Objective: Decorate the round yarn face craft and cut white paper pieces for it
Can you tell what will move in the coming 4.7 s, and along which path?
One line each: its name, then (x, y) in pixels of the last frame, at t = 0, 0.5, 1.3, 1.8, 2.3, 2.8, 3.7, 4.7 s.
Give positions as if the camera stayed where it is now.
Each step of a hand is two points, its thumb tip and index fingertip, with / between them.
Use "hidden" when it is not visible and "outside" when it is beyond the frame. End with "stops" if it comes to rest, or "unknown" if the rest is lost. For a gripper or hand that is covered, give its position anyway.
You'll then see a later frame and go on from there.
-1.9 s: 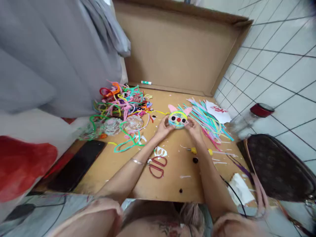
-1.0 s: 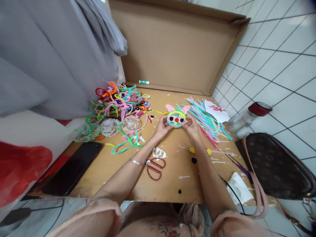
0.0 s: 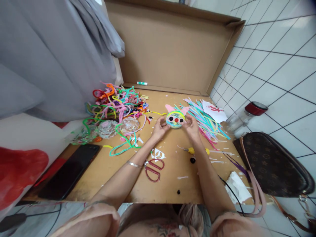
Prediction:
yellow hot glue gun: (198, 151) (198, 151) (206, 145) (207, 148) (207, 148) (215, 142) (227, 145) (217, 146)
red-handled scissors: (153, 169) (153, 169) (153, 169) (151, 171) (189, 152) (207, 157) stops
left hand: (172, 125)/(165, 118) (156, 126)/(157, 123) (160, 138)/(162, 137) (157, 135)/(160, 134) (174, 149)/(177, 147) (185, 148)/(189, 149) (201, 148)/(200, 145) (192, 153)/(195, 155)
right hand: (181, 121)/(185, 116) (213, 158)/(212, 160) (211, 155)/(210, 148) (154, 171)/(151, 167) (193, 147)/(194, 146) (217, 153)/(217, 143) (229, 161)/(231, 149) (219, 158)/(221, 148)

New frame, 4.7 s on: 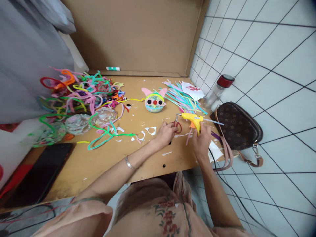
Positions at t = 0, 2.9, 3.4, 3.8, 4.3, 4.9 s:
yellow hot glue gun: (194, 120) (187, 124) stops
right hand: (197, 130)/(198, 121) (165, 99)/(165, 100) (167, 105)/(168, 99) (165, 108)/(168, 103) (162, 109)/(165, 101) (161, 109)/(163, 102)

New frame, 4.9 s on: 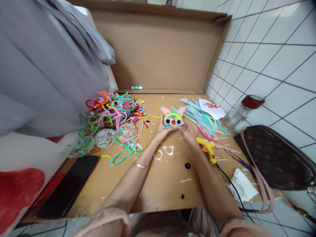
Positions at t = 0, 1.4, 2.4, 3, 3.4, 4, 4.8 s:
round yarn face craft with pink ears: (173, 121) (166, 124) (167, 124) (167, 125) (167, 125) (171, 123) (174, 127)
yellow hot glue gun: (208, 146) (208, 146) (208, 146) (205, 144) (206, 145) (202, 122) (196, 126)
left hand: (177, 126)/(164, 113) (168, 122)/(163, 121) (167, 122)/(162, 122) (168, 122)/(162, 122) (168, 124)/(161, 122) (161, 116)/(167, 120) (166, 120)/(170, 122)
right hand: (179, 128)/(181, 120) (173, 130)/(173, 125) (188, 137)/(186, 132) (202, 148)/(211, 151) (203, 147)/(210, 150) (196, 128)/(201, 128) (196, 131)/(198, 129)

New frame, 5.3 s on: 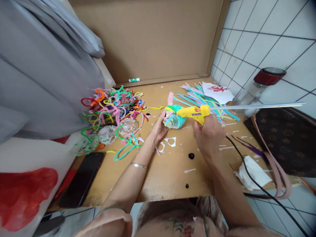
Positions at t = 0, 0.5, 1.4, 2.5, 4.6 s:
yellow hot glue gun: (197, 113) (197, 114) (198, 113) (227, 138) (227, 138)
left hand: (165, 110)/(169, 113) (166, 110)/(169, 113) (166, 110)/(170, 112) (176, 114)/(166, 111) (164, 110)/(169, 108)
right hand: (200, 121)/(201, 115) (201, 121)/(201, 115) (200, 121)/(200, 117) (193, 115)/(194, 119) (188, 113)/(186, 113)

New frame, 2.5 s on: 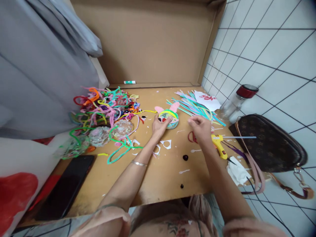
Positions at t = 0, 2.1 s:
left hand: (172, 118)/(163, 115) (161, 114)/(165, 112)
right hand: (188, 120)/(189, 123) (182, 118)/(180, 118)

